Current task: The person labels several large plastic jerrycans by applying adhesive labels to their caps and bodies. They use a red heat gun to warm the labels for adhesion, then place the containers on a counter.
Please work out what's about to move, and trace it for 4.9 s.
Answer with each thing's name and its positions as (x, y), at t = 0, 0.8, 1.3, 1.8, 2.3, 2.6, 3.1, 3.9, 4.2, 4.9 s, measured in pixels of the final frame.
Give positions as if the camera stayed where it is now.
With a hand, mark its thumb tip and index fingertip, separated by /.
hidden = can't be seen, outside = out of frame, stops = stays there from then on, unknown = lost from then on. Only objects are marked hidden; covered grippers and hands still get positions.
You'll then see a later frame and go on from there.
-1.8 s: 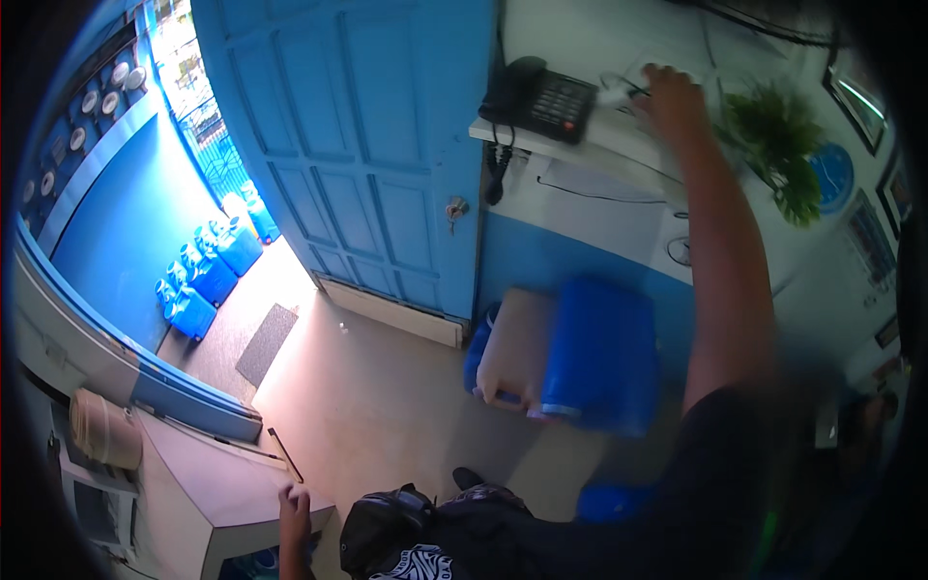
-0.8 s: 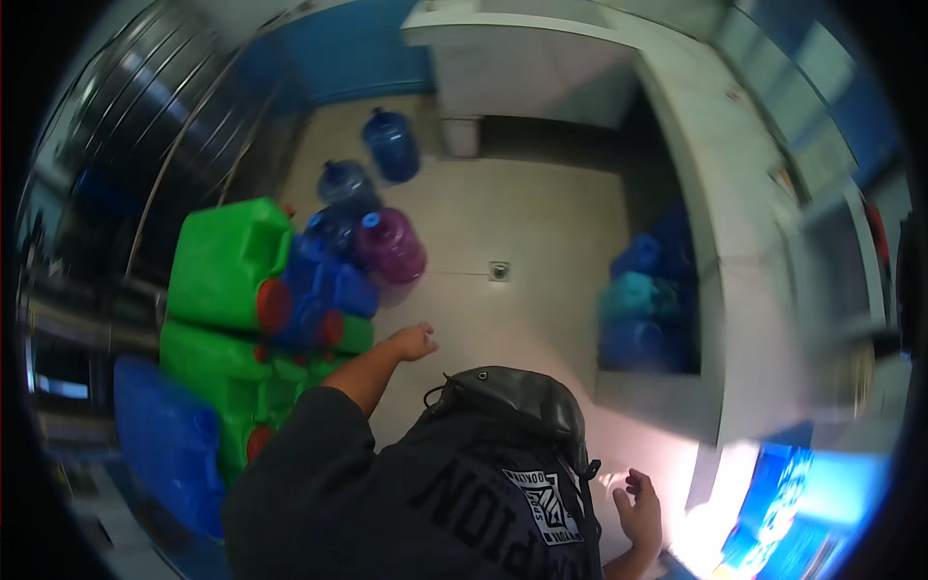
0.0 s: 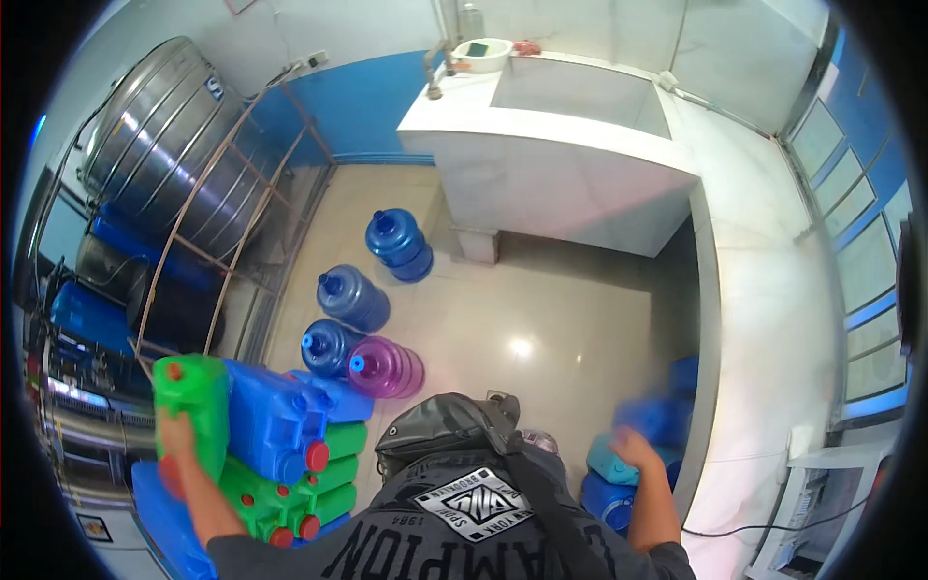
green plastic jerrycan: (193, 413) (674, 97) (783, 127) (784, 157) (770, 151) (779, 132) (775, 97) (798, 179) (790, 177) (784, 183)
large red screw lid: (173, 474) outside (774, 105) (795, 259) (801, 249) (799, 274) (770, 365) (767, 377) stops
left hand: (180, 414)/(169, 406) (649, 41)/(646, 28) (785, 56)/(790, 64) (810, 232)/(821, 220) (803, 223)/(809, 219) (801, 216)/(807, 212) (790, 179)/(794, 173) (824, 125)/(832, 129) (823, 143)/(831, 142) (800, 118)/(812, 117)
right hand: (608, 444)/(618, 430) (710, 201)/(723, 201) (790, 255)/(794, 259) (813, 255)/(791, 256) (801, 238)/(807, 256) (787, 262)/(813, 290) (755, 360)/(788, 373) (812, 341)/(808, 346) (826, 382)/(812, 395) (778, 562)/(773, 566)

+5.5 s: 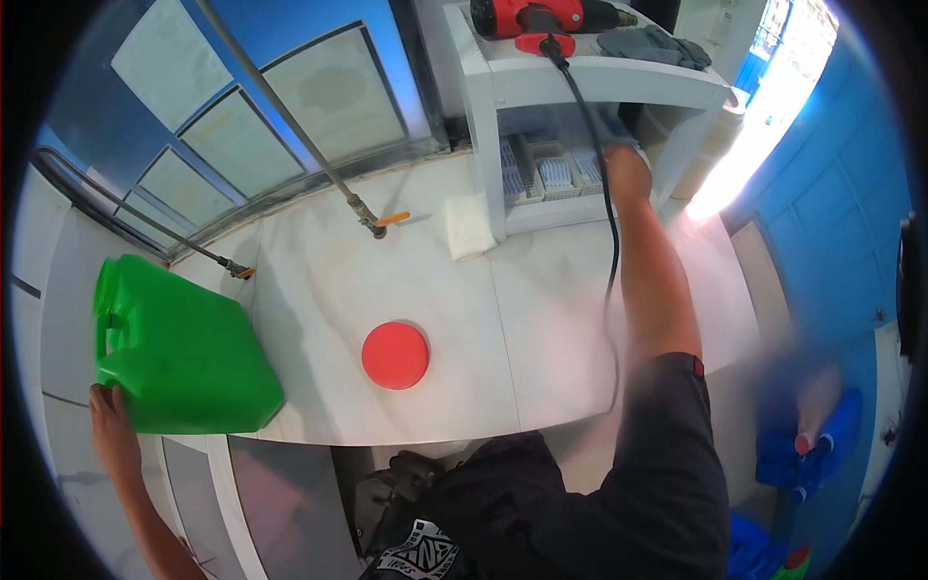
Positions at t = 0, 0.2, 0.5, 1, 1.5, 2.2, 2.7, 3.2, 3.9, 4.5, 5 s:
blue-and-white printed seal label: hidden hidden hidden (482, 312) (302, 406) (301, 406) (316, 394) (323, 413) (240, 391) (110, 414) (112, 401)
red and black heat gun: (544, 17) (544, 17) (544, 17) (544, 17) (544, 17) (544, 17) (544, 17) (544, 17) (544, 17) outside outside
left hand: (111, 390)/(107, 394) (111, 391)/(109, 406) (107, 395)/(98, 390) (262, 430)/(225, 364) (298, 404)/(289, 386) (298, 416)/(288, 370) (314, 418)/(303, 396) (317, 418)/(308, 408) (234, 397)/(234, 384) (105, 421)/(106, 416) (111, 404)/(102, 397)
right hand: (605, 158)/(608, 156) (609, 154)/(607, 150) (615, 138)/(614, 133) (498, 304)/(484, 292) (325, 414)/(330, 397) (316, 419)/(323, 418) (326, 405)/(330, 405) (336, 402)/(334, 408) (320, 306)/(324, 284) outside/(555, 8) (706, 238)/(530, 24)

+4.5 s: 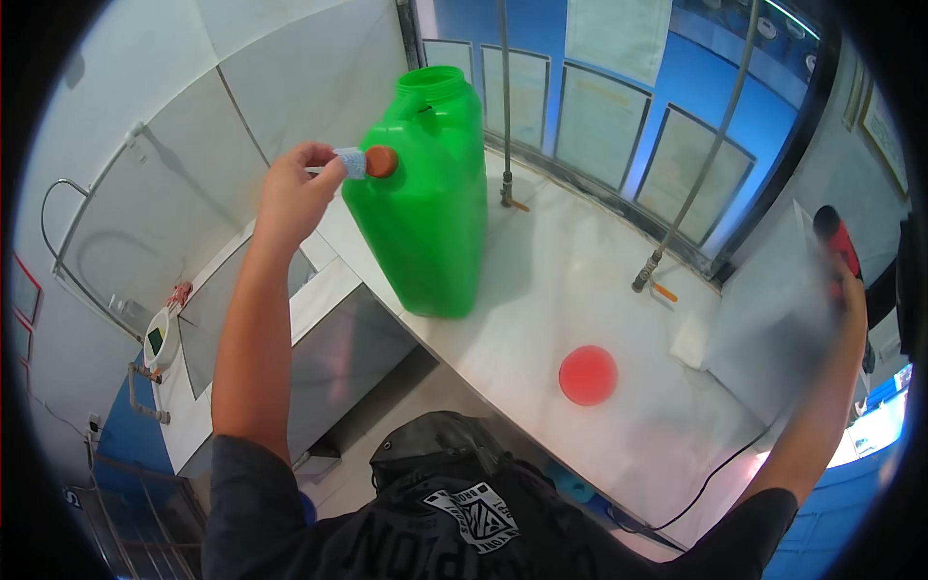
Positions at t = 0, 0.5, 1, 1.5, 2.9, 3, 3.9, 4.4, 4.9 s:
blue-and-white printed seal label: (348, 162) (388, 162) stops
red and black heat gun: (840, 249) (881, 279) (743, 380) (590, 383) (499, 329) (500, 320) (508, 313) (575, 296) (861, 304)
left hand: (340, 161)/(333, 157) (383, 163)/(378, 146) (384, 180)/(378, 151) (382, 177)/(395, 132) (375, 178)/(403, 130) (375, 179)/(404, 133) (366, 193)/(390, 135) (387, 182)/(378, 142) (391, 171)/(379, 145)
right hand: (839, 251)/(836, 263) (854, 426)/(863, 335) (612, 507)/(645, 418) (531, 440)/(582, 393) (472, 389)/(504, 344) (462, 386)/(490, 331) (468, 397)/(469, 375) (540, 386)/(552, 335) (841, 325)/(838, 328)

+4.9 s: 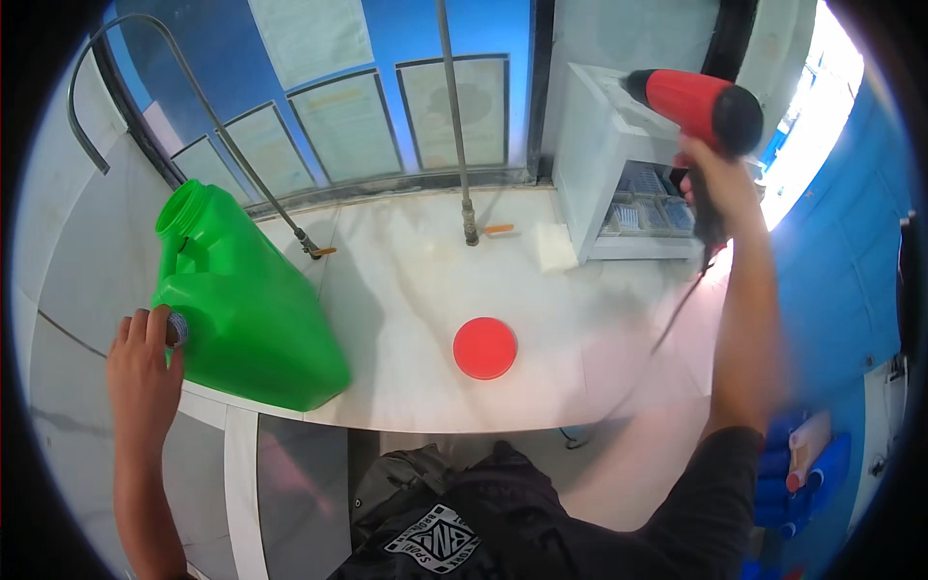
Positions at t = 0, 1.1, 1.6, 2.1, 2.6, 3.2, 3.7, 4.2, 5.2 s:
green plastic jerrycan: (246, 304) (218, 294) (241, 282) (256, 277) (262, 268) (247, 274) stops
large red screw lid: (484, 348) (484, 348) (484, 348) (484, 348) (484, 348) (480, 346) (385, 367) stops
blue-and-white printed seal label: (175, 329) hidden hidden (190, 187) (208, 162) hidden hidden hidden hidden
red and black heat gun: (696, 109) (676, 119) stops
left hand: (184, 335)/(160, 321) (145, 276)/(147, 255) (179, 230)/(165, 207) (293, 385)/(253, 339) (286, 376)/(264, 328) (322, 338)/(342, 348) (413, 373)/(399, 353) (467, 386)/(466, 360) (599, 489)/(599, 475)
right hand: (687, 141)/(686, 144) (582, 165)/(588, 133) (347, 267)/(355, 254) (314, 236)/(318, 233) (297, 255)/(291, 255) (492, 362)/(502, 347) (480, 393)/(476, 370) (631, 497)/(638, 485) unknown

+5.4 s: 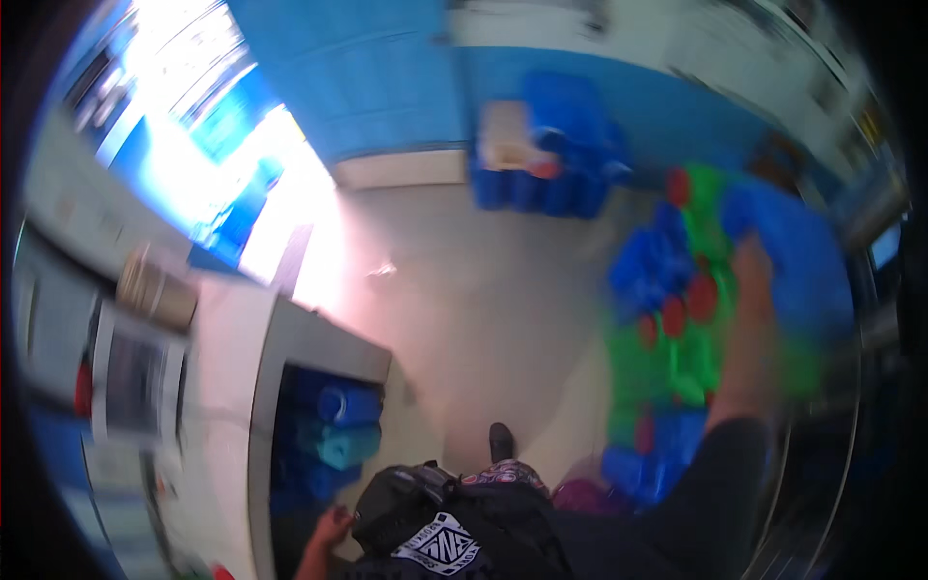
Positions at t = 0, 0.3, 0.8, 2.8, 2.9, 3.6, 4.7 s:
blue plastic jerrycan: (790, 261) (712, 356) (230, 539) (202, 476) (199, 472) (188, 288) (169, 502)
large blue screw lid: (737, 210) (673, 234) (96, 417) (289, 368) (291, 363) (431, 273) (208, 417)
left hand: (353, 516)/(341, 508) (373, 543)/(361, 540) (298, 548)/(290, 537) (265, 399)/(256, 396) (268, 394)/(259, 389) (314, 267)/(309, 256) (148, 458)/(125, 458)

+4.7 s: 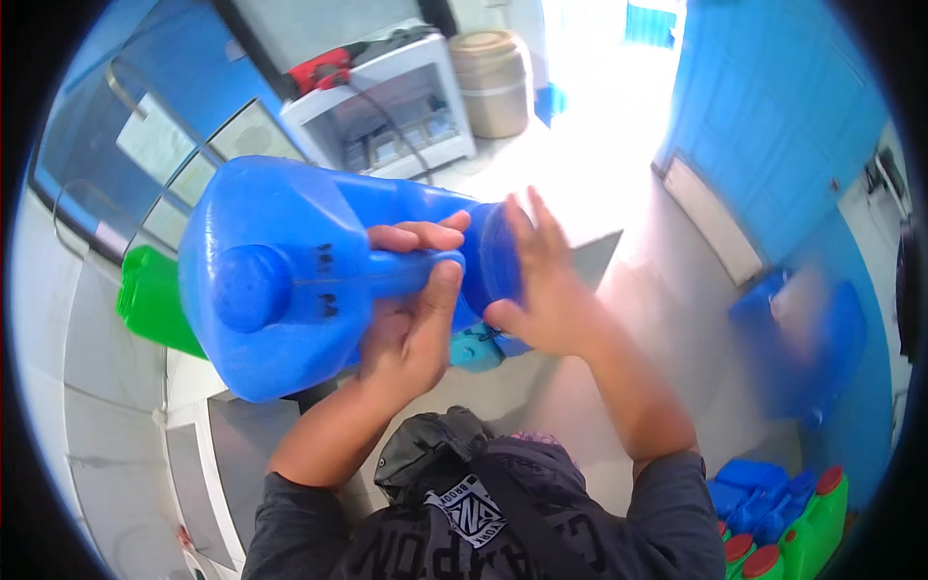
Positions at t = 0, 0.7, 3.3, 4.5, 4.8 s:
blue plastic jerrycan: (326, 273) (225, 251) hidden (207, 224) (207, 224)
large blue screw lid: (496, 265) (172, 339) hidden (177, 186) (177, 186)
blue-and-white printed seal label: hidden hidden (404, 179) (289, 257) (275, 256)
left hand: (443, 268)/(402, 227) (181, 206)/(190, 199) unknown
right hand: (474, 313)/(512, 197) (444, 132)/(447, 129) (411, 193)/(414, 192) (297, 253)/(302, 256) (282, 254)/(285, 256)

